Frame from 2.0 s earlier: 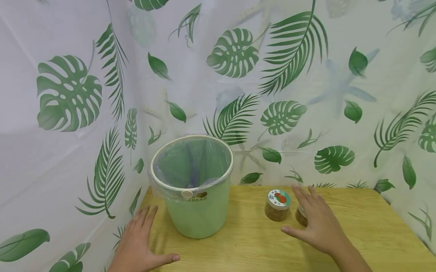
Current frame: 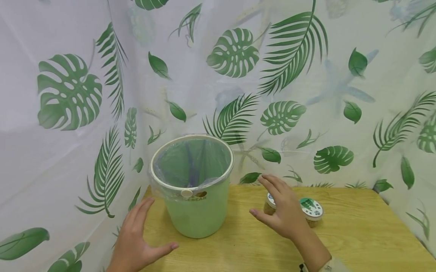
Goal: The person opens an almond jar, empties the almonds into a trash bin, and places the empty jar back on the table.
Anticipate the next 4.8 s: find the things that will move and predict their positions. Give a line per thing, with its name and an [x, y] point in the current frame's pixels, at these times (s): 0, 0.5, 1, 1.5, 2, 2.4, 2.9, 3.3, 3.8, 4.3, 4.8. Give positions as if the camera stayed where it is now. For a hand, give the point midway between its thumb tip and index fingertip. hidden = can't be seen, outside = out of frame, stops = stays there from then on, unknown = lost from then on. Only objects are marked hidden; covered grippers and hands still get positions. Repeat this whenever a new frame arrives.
left hand: [178, 212] [180, 209] [184, 203] [189, 199] [189, 194] [190, 185] [194, 179] [191, 172] stops
right hand: [257, 188] [252, 186] [247, 181] [235, 176] [224, 172] [217, 169] [211, 169] [214, 168] stops

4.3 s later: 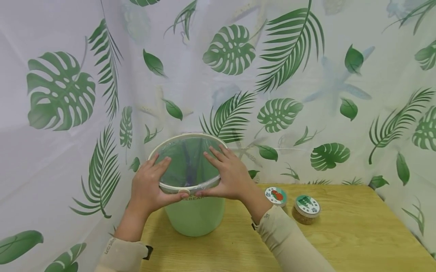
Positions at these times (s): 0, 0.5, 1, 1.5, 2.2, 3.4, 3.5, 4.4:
green trash bin with plastic liner: [190, 184] [191, 184] [190, 184] [190, 187] [192, 193] [193, 200] [193, 201] [194, 206]
left hand: [189, 171] [188, 171] [187, 172] [189, 177] [189, 182] [191, 193] [191, 194] [191, 199]
right hand: [209, 168] [212, 167] [212, 168] [214, 172] [214, 178] unknown

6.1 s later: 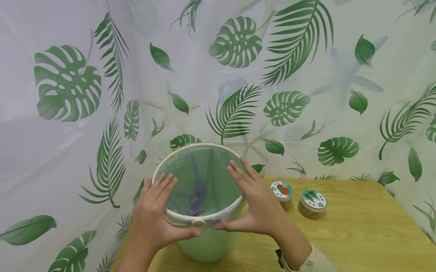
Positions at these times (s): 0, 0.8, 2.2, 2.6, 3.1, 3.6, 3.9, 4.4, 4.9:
left hand: [197, 197] [211, 201] [248, 215] [259, 220] [269, 222] [283, 228] [289, 231] [295, 233] [293, 225]
right hand: [228, 190] [242, 190] [272, 194] [281, 195] [289, 200] [294, 201] [297, 203] [303, 204] [307, 207]

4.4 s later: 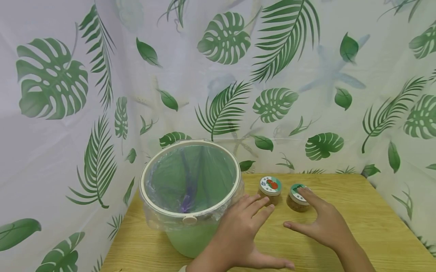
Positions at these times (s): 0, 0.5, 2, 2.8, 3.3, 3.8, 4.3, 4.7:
almond jar with green-and-white lid: [298, 198] [298, 198] [298, 198] [298, 198] [298, 198] [311, 196] [308, 194] [311, 192]
left hand: [284, 226] [282, 219] [277, 230] [289, 223] [297, 216] [302, 214] [309, 205] [310, 199]
right hand: [292, 198] [295, 201] [303, 207] [308, 201] [307, 198] [306, 196] [302, 196] [300, 196]

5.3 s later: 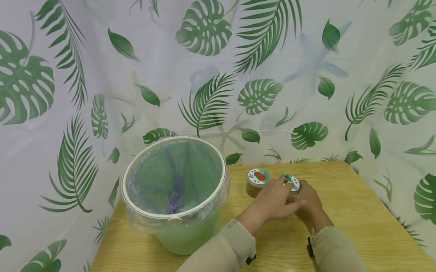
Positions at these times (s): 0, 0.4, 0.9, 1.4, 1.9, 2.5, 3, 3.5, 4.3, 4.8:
almond jar with green-and-white lid: [290, 187] [290, 187] [289, 188] [289, 190] [292, 192] [289, 194] [280, 199] [273, 200] [266, 205] [263, 207]
left hand: [300, 189] [296, 185] [295, 188] [293, 188] [292, 188] [291, 187] [284, 192] [275, 191] [271, 193] [269, 198]
right hand: [290, 185] [291, 185] [291, 185] [292, 186] [294, 189] [288, 191] [279, 195] [273, 195] [265, 199] [262, 201]

